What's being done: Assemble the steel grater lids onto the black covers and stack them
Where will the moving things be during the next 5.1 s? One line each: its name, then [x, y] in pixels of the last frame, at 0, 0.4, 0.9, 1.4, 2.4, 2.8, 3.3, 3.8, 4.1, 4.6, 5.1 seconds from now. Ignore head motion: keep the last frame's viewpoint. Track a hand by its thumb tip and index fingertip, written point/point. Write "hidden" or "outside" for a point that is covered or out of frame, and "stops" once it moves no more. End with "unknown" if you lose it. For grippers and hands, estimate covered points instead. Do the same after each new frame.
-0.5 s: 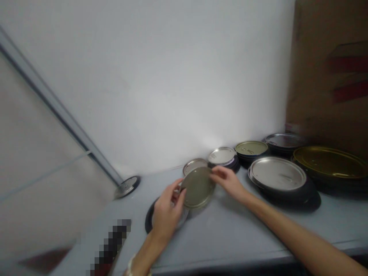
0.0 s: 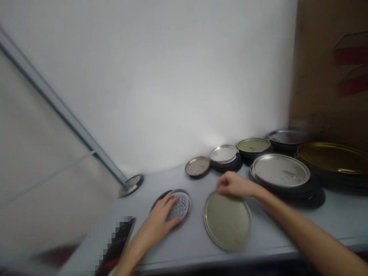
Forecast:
olive-gold metal lid: [227, 219] [229, 225] [227, 235] [227, 235] [227, 235] [227, 235] [227, 235] [227, 235] [227, 235] [221, 236] [221, 239]
grey perforated disc: [178, 206] [176, 204] [176, 205] [176, 205] [218, 223] [224, 232] [226, 233] [226, 233] [226, 233] [221, 235] [221, 238]
left hand: [178, 217]/[179, 199] [177, 209]/[176, 198] [175, 199]/[177, 200] [175, 197]/[175, 201] [207, 212]/[218, 211] [217, 218]/[223, 219] [223, 221]/[227, 222] [224, 221]/[228, 222] [215, 220]/[221, 215] [214, 270]/[212, 230] [214, 265]/[214, 233]
right hand: [221, 192]/[219, 193] [224, 198]/[225, 201] [220, 202]/[231, 204] [219, 201]/[227, 203] [220, 182]/[224, 190] [221, 168]/[227, 178] [220, 169]/[227, 178] [220, 169]/[226, 178] [219, 169]/[224, 178] [220, 235]/[214, 225] [218, 246]/[209, 217]

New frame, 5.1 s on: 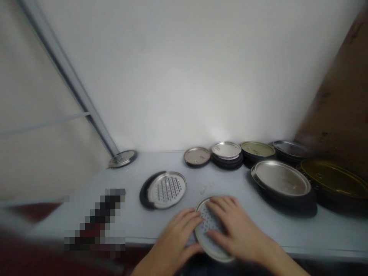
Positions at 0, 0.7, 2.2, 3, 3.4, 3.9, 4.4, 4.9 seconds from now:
olive-gold metal lid: [216, 229] [216, 230] [217, 230] [210, 225] [211, 222] stops
grey perforated disc: [214, 228] [215, 229] [216, 230] [210, 224] [210, 221] stops
steel grater lid: [167, 189] [167, 189] [167, 189] [167, 189] [167, 189] [167, 189] [168, 188] [166, 179]
left hand: [200, 250]/[205, 221] [201, 250]/[205, 219] [200, 249]/[207, 220] [199, 258]/[200, 224] [200, 251]/[200, 219] [202, 257]/[199, 223] [174, 203]/[174, 199] [169, 190]/[169, 191]
right hand: [210, 234]/[204, 206] [204, 225]/[205, 211] [205, 222]/[205, 210] [221, 213]/[213, 204] [223, 254]/[218, 213] [222, 251]/[216, 211] [223, 251]/[221, 215] [222, 254]/[221, 213]

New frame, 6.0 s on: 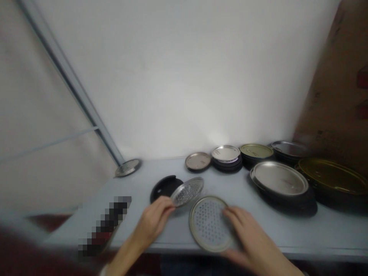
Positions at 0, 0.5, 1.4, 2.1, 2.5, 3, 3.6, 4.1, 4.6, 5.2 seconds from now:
olive-gold metal lid: [212, 224] [213, 224] [215, 225] [215, 228] [213, 223] [196, 232] [189, 229] [177, 197] [163, 213] [163, 208]
steel grater lid: [186, 192] [215, 221] [216, 221] [215, 224] [214, 221] [196, 230] [189, 227] [177, 194] [165, 213] [164, 208]
black round cover: [167, 192] [167, 192] [167, 192] [163, 194] [168, 202] [180, 226] [184, 226] [175, 200] [161, 212] [162, 205]
left hand: [171, 208]/[174, 209] [198, 199]/[199, 203] [197, 209]/[200, 203] [183, 197]/[185, 190] [157, 195]/[162, 191] [169, 211]/[176, 204] [178, 233]/[181, 205] [170, 209]/[167, 200] [167, 190]/[170, 192] [176, 221]/[175, 217]
right hand: [226, 251]/[221, 213] [227, 251]/[232, 198] [225, 253]/[218, 209] [224, 254]/[218, 220] [221, 248]/[219, 216] [207, 263]/[199, 228] [196, 262]/[194, 225] [207, 203]/[207, 188] [217, 203]/[215, 191] [221, 204]/[208, 194]

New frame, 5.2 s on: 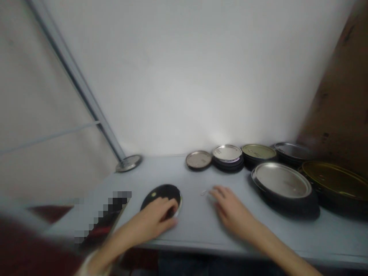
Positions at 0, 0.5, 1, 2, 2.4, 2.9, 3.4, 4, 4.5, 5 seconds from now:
olive-gold metal lid: [162, 205] [174, 199] [187, 193] hidden hidden hidden hidden hidden hidden hidden
steel grater lid: [163, 206] [175, 200] [188, 194] hidden hidden hidden hidden hidden hidden hidden
black round cover: [161, 203] [174, 198] [186, 191] stops
small clear tape strip: [205, 192] [206, 192] [207, 196] [215, 185] [216, 186] [214, 181] [201, 194] [206, 191] [207, 193] [207, 190]
left hand: [174, 220]/[174, 216] [188, 212]/[180, 213] [205, 191]/[202, 191] [214, 182]/[214, 179] [212, 187]/[213, 189] [211, 193]/[212, 191] [200, 202]/[199, 202] [204, 196]/[208, 196] [202, 199]/[208, 199] [200, 195]/[205, 197]
right hand: [220, 204]/[208, 194] [211, 192]/[209, 194] [215, 197]/[211, 196] [222, 165]/[222, 175] [224, 168]/[220, 169] [218, 179]/[211, 178] [200, 196]/[198, 201] [208, 190]/[209, 196] [209, 190]/[208, 197] [215, 188]/[212, 191]

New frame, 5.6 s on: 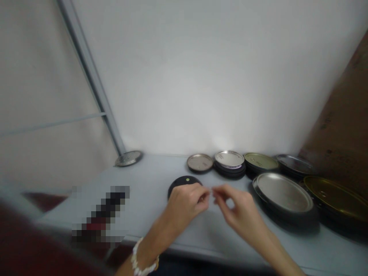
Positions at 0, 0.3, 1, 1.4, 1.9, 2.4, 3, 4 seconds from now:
left hand: [204, 196]/[209, 198] [204, 194]/[207, 197] [210, 192]/[213, 194] [213, 192]/[213, 198] [210, 192]/[211, 196] [212, 199]/[211, 204] [210, 196]/[208, 201] [209, 194]/[212, 198]

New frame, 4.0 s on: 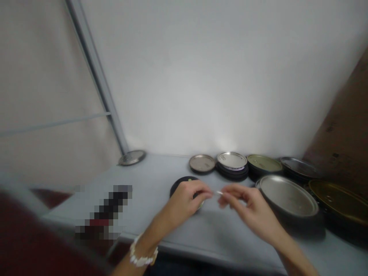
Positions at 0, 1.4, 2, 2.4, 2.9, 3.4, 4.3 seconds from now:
small clear tape strip: [217, 192] [209, 194] [188, 202] [185, 205] [186, 206] [186, 203] hidden
left hand: [212, 195]/[215, 198] [211, 187]/[211, 186] [184, 199]/[187, 202] [179, 205]/[182, 209] [183, 202]/[187, 208] [183, 201]/[185, 208] [188, 211]/[191, 202]
right hand: [221, 193]/[218, 200] [213, 195]/[214, 195] [193, 203]/[194, 210] [191, 205]/[188, 208] [195, 205]/[191, 210] [194, 207]/[187, 210] [195, 209]/[184, 208]

